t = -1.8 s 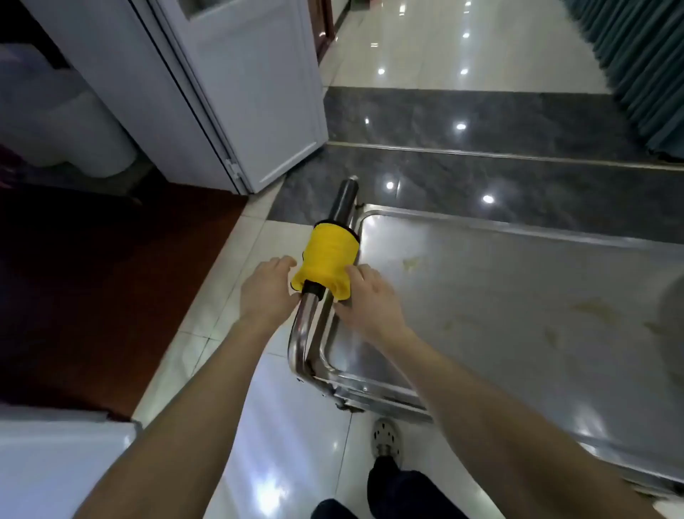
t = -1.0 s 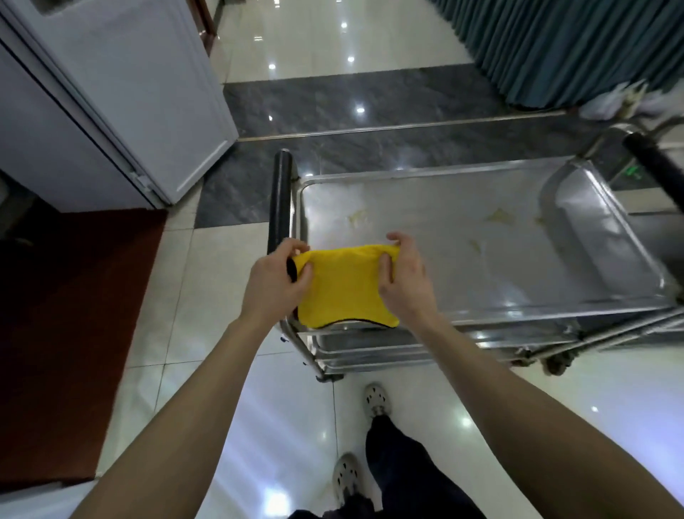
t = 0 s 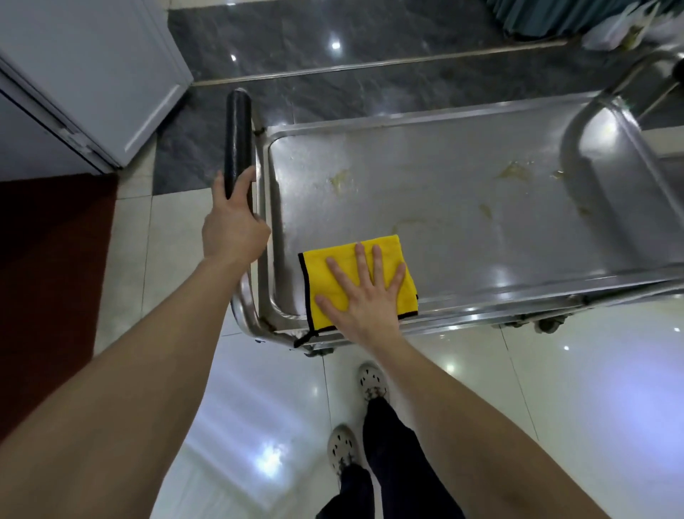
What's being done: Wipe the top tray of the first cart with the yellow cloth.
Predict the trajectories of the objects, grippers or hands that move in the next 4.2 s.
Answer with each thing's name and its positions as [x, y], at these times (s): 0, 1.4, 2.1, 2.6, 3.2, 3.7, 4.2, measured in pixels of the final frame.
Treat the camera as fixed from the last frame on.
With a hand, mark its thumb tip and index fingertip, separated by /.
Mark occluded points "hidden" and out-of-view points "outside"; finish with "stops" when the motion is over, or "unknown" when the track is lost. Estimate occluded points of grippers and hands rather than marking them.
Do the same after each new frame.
yellow cloth with black trim: [357, 284] [336, 276] [369, 149] [327, 229] [312, 258] [332, 147] [378, 272]
right hand: [322, 296]/[336, 258] [305, 294]/[313, 258] [337, 155]/[349, 133] [337, 255]/[304, 244] [283, 282]/[282, 250] [310, 164]/[314, 138] [347, 298]/[352, 260]

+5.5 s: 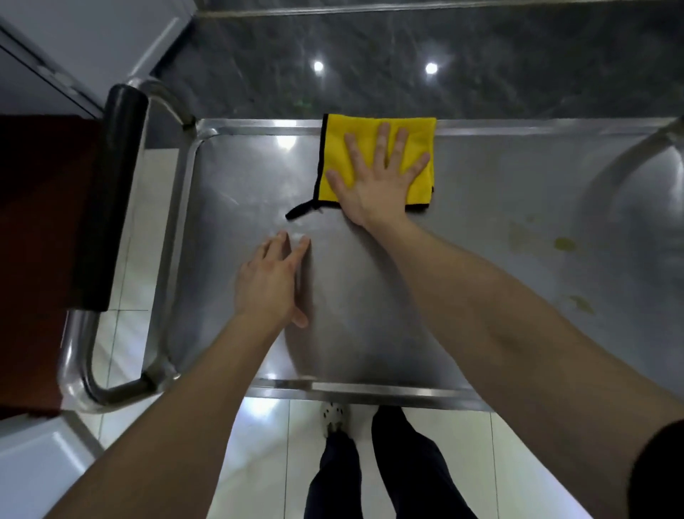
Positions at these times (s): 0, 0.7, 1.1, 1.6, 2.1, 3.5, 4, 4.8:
yellow cloth with black trim: [376, 162] [497, 358] [530, 337] [487, 149] [504, 332] [597, 360] [658, 317] [595, 258]
left hand: [311, 323]/[304, 227] [326, 333]/[326, 233] [409, 322]/[407, 227] [404, 315]/[384, 217] [400, 322]/[380, 227] [402, 321]/[392, 239] [508, 326]/[502, 232] [502, 315]/[499, 223]
right hand: [333, 172]/[357, 141] [449, 363]/[477, 319] [480, 349]/[506, 302] [444, 154]/[465, 121] [459, 354]/[476, 307] [547, 371]/[569, 324] [603, 323]/[630, 278] [549, 277]/[563, 232]

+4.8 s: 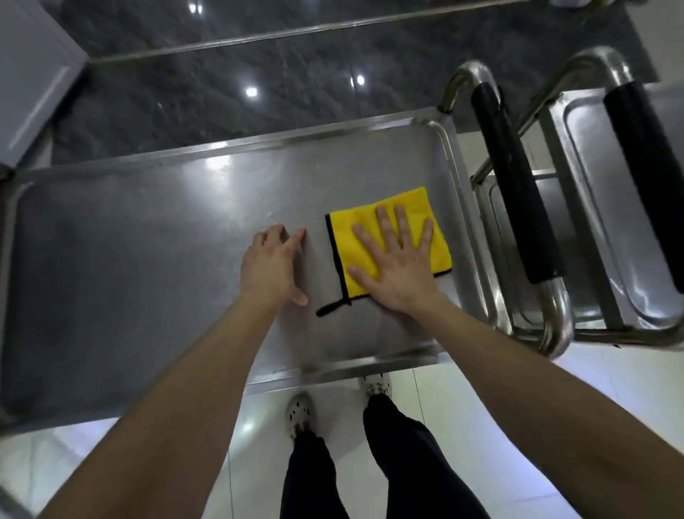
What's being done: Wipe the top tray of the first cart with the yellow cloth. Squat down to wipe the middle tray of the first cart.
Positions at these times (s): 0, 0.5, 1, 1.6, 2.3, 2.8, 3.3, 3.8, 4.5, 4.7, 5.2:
yellow cloth with black trim: [388, 243] [319, 323] [238, 195] [183, 367] [92, 244] [47, 389] [56, 409] outside outside [99, 492] [168, 366]
left hand: [312, 307]/[302, 226] [175, 333]/[159, 286] [154, 339]/[137, 286] [66, 378]/[65, 335] outside outside [23, 419]/[16, 408] outside outside/[69, 507] [75, 509]/[72, 486] [142, 373]/[143, 359]
right hand: [354, 266]/[362, 224] [274, 346]/[289, 297] [187, 216]/[212, 178] [142, 413]/[148, 360] [36, 268]/[67, 226] outside/[22, 385] [79, 406]/[87, 383] [116, 480]/[144, 446] outside [135, 473]/[134, 457] [195, 357]/[195, 344]

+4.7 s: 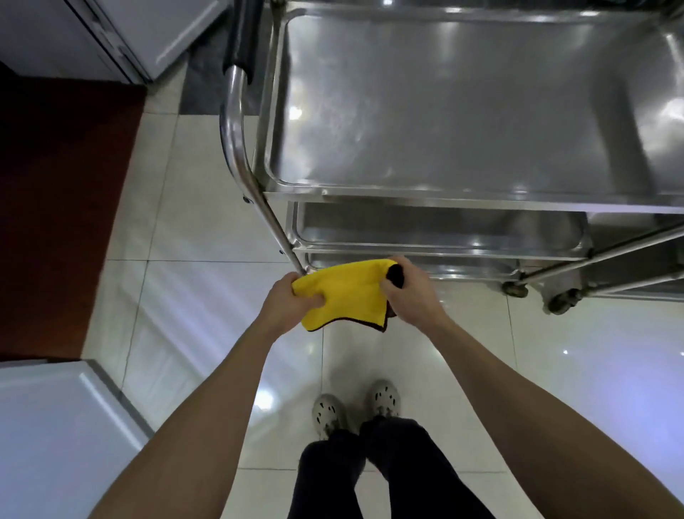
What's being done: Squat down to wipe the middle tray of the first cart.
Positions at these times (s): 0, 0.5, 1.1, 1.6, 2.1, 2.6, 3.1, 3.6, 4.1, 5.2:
yellow cloth with black trim: [346, 294] [352, 235] [351, 233] [326, 188] [384, 215] [387, 194] [334, 217] [450, 208] [336, 190] [410, 222]
left hand: [328, 301]/[312, 289] [329, 236]/[332, 224] [284, 215]/[282, 232] [281, 216]/[281, 231] [282, 218]/[280, 230] [280, 219]/[280, 233] [280, 220]/[276, 232] [281, 220]/[279, 229] [280, 220]/[279, 234] [365, 219]/[367, 210]
right hand: [385, 281]/[383, 268] [382, 229]/[381, 219] [330, 241]/[332, 216] [295, 200]/[305, 173] [357, 225]/[366, 198] [354, 198]/[373, 175] [316, 231]/[313, 208] [422, 211]/[437, 187] [309, 201]/[317, 177] [385, 225]/[397, 202]

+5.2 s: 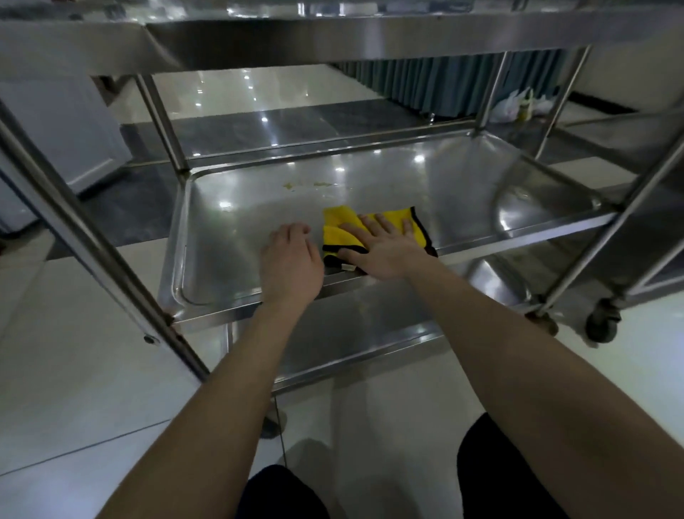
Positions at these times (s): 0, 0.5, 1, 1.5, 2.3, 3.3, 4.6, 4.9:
yellow cloth with black trim: [375, 237] [452, 222] [430, 208] [427, 199] [489, 194] [554, 188] [375, 206] [367, 242]
left hand: [305, 240]/[305, 232] [305, 246]/[302, 249] [360, 231]/[349, 233] [358, 232]/[349, 233] [393, 219]/[365, 222] [397, 221]/[374, 226] [299, 242]/[283, 237] [303, 234]/[294, 229]
right hand: [340, 249]/[345, 220] [423, 236]/[420, 208] [405, 224]/[392, 200] [410, 213]/[391, 193] [476, 206]/[454, 187] [535, 196]/[517, 179] [350, 221]/[338, 200] [349, 269]/[332, 243]

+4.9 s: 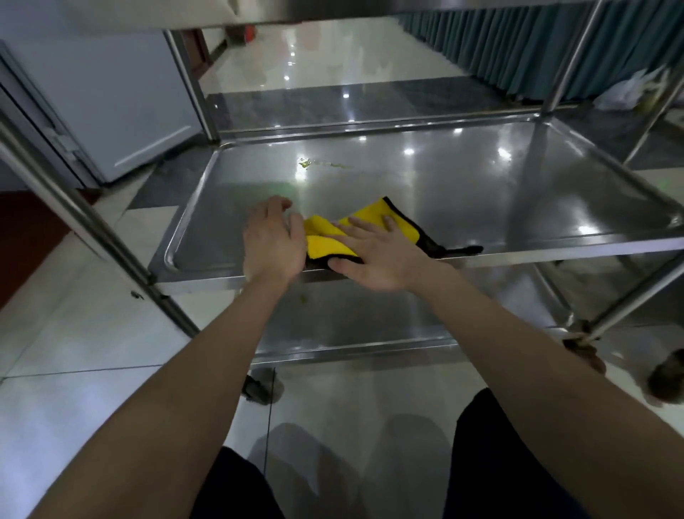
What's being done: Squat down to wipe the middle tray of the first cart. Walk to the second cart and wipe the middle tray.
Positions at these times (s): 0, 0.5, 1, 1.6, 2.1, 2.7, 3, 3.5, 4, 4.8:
yellow cloth with black trim: [358, 233] [323, 235] [211, 235] [244, 269] [231, 261] hidden hidden outside outside outside
left hand: [288, 216]/[287, 209] [117, 251]/[118, 248] [118, 251]/[121, 255] [117, 254]/[120, 252] [90, 349]/[109, 342] unknown
right hand: [331, 259]/[323, 229] [285, 259]/[283, 229] [175, 257]/[176, 234] [256, 300]/[212, 273] [228, 293]/[211, 235] unknown

